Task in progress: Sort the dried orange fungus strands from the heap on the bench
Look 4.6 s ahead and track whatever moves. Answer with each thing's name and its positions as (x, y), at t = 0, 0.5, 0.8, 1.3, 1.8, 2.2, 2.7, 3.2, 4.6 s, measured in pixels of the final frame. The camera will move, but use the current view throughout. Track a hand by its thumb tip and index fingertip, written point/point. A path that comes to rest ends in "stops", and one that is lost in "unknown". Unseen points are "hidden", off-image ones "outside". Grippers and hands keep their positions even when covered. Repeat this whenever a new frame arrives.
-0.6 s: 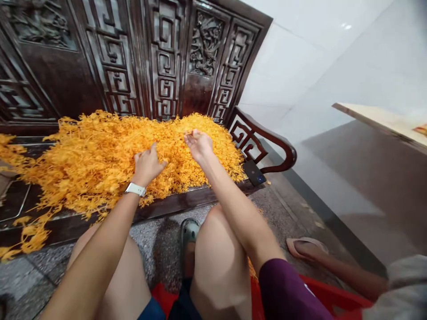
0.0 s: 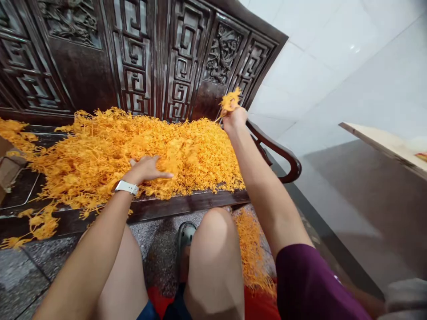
branched orange fungus strand: (229, 103) (251, 104) (208, 160) (190, 172) (185, 186) (173, 189) (158, 181) (159, 178) (171, 179)
right hand: (229, 106)/(231, 101) (249, 105)/(245, 98) (218, 126)/(215, 130) (212, 138)/(210, 144) (204, 137)/(207, 139) (222, 138)/(226, 145) (194, 133)/(186, 140) (186, 131)/(186, 151) (189, 172)/(189, 180)

